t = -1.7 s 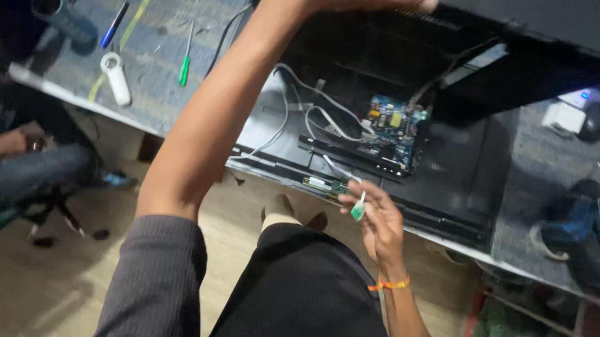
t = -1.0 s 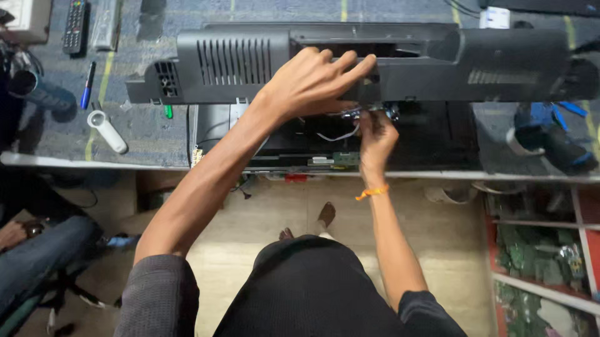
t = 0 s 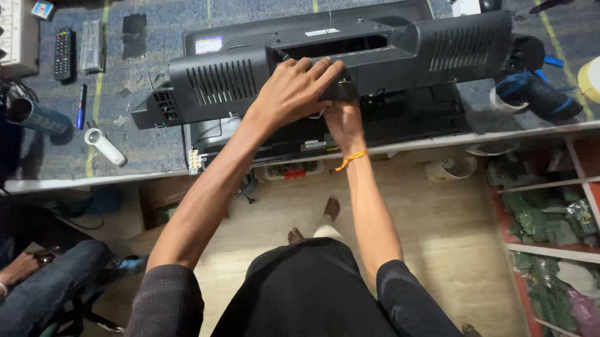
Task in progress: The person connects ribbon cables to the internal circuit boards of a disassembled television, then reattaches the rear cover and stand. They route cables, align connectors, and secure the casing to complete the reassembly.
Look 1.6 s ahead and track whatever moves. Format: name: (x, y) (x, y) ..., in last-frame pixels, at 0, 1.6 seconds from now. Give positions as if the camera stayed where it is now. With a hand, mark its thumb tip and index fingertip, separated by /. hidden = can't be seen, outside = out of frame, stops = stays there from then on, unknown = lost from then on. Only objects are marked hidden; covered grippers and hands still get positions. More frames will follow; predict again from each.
right hand: (332, 89)/(332, 66) (343, 83)/(349, 73)

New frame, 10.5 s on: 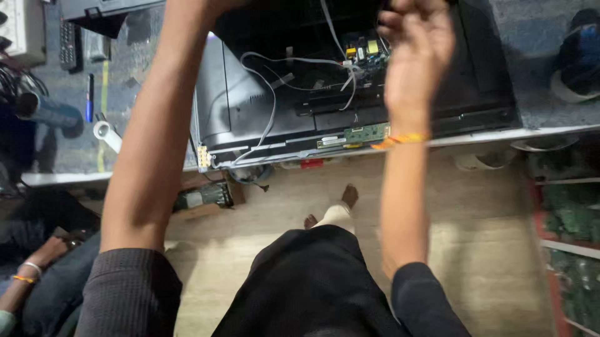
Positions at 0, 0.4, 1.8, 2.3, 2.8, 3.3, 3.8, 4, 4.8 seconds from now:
black plastic TV rear cover: hidden (358, 42) (370, 60) (363, 55) (361, 56) (355, 53) (358, 54) (358, 54) (356, 33)
right hand: (411, 14)/outside (466, 71)/(485, 48) (410, 122)/(385, 81) (410, 110)/(388, 65) (412, 111)/(387, 68) (412, 123)/(385, 84) (400, 130)/(373, 107) (397, 126)/(367, 108) (320, 89)/(315, 99)

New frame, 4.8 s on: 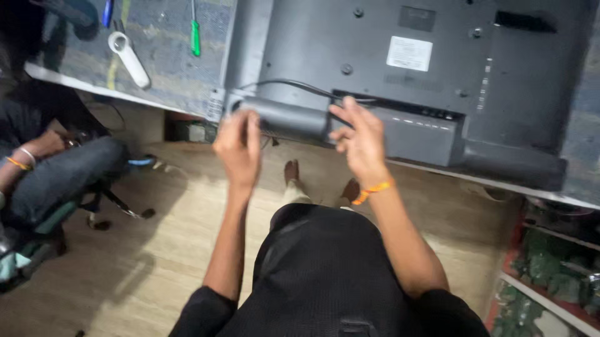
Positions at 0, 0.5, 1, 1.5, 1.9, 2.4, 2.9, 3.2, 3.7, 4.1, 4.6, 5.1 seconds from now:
black plastic TV rear cover: (403, 70) (403, 70) (386, 51) (384, 51) (371, 45) (389, 38) (391, 41) (385, 47) (379, 55) (379, 55) (318, 79) (300, 92)
black power cord: (286, 82) (294, 74) (265, 68) (261, 69) (214, 65) (249, 73) (210, 58) (190, 69) (285, 106) (306, 125) (361, 125) (307, 198)
left hand: (258, 117)/(256, 111) (272, 82)/(266, 76) (255, 80)/(256, 67) (251, 83)/(253, 81) (233, 58)/(232, 62) (246, 120)/(242, 117) (210, 79)/(210, 77) (203, 149)/(210, 146) (259, 185)/(257, 178) (269, 178)/(274, 172) (260, 135)/(241, 79) (252, 115)/(238, 68)
right hand: (352, 101)/(344, 105) (330, 119)/(355, 104) (272, 137)/(266, 92) (272, 141)/(269, 96) (282, 137)/(277, 90) (289, 135)/(285, 87) (277, 138)/(271, 89) (266, 138)/(262, 90) (302, 130)/(309, 112) (337, 111)/(356, 113) (353, 127)/(365, 122) (336, 95)/(329, 103)

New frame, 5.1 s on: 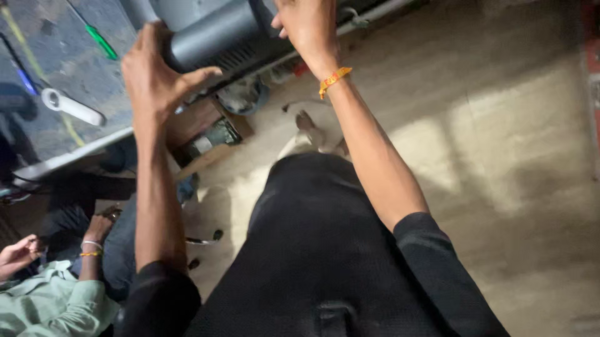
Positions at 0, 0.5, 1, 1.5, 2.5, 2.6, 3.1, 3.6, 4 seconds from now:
black plastic TV rear cover: (244, 17) outside outside outside outside outside outside outside outside
black power cord: (305, 101) (284, 89) (261, 92) (258, 88) (209, 60) stops
left hand: (217, 73)/(169, 35) (228, 73)/(176, 30) (230, 71)/(179, 32) (237, 74)/(187, 37) (238, 79)/(188, 40) (238, 80)/(189, 43) (212, 108)/(158, 68) (203, 106)/(162, 58) (203, 106)/(165, 58)
right hand: outside/(278, 5) outside outside outside (286, 10)/outside (297, 42)/(295, 22) outside outside outside

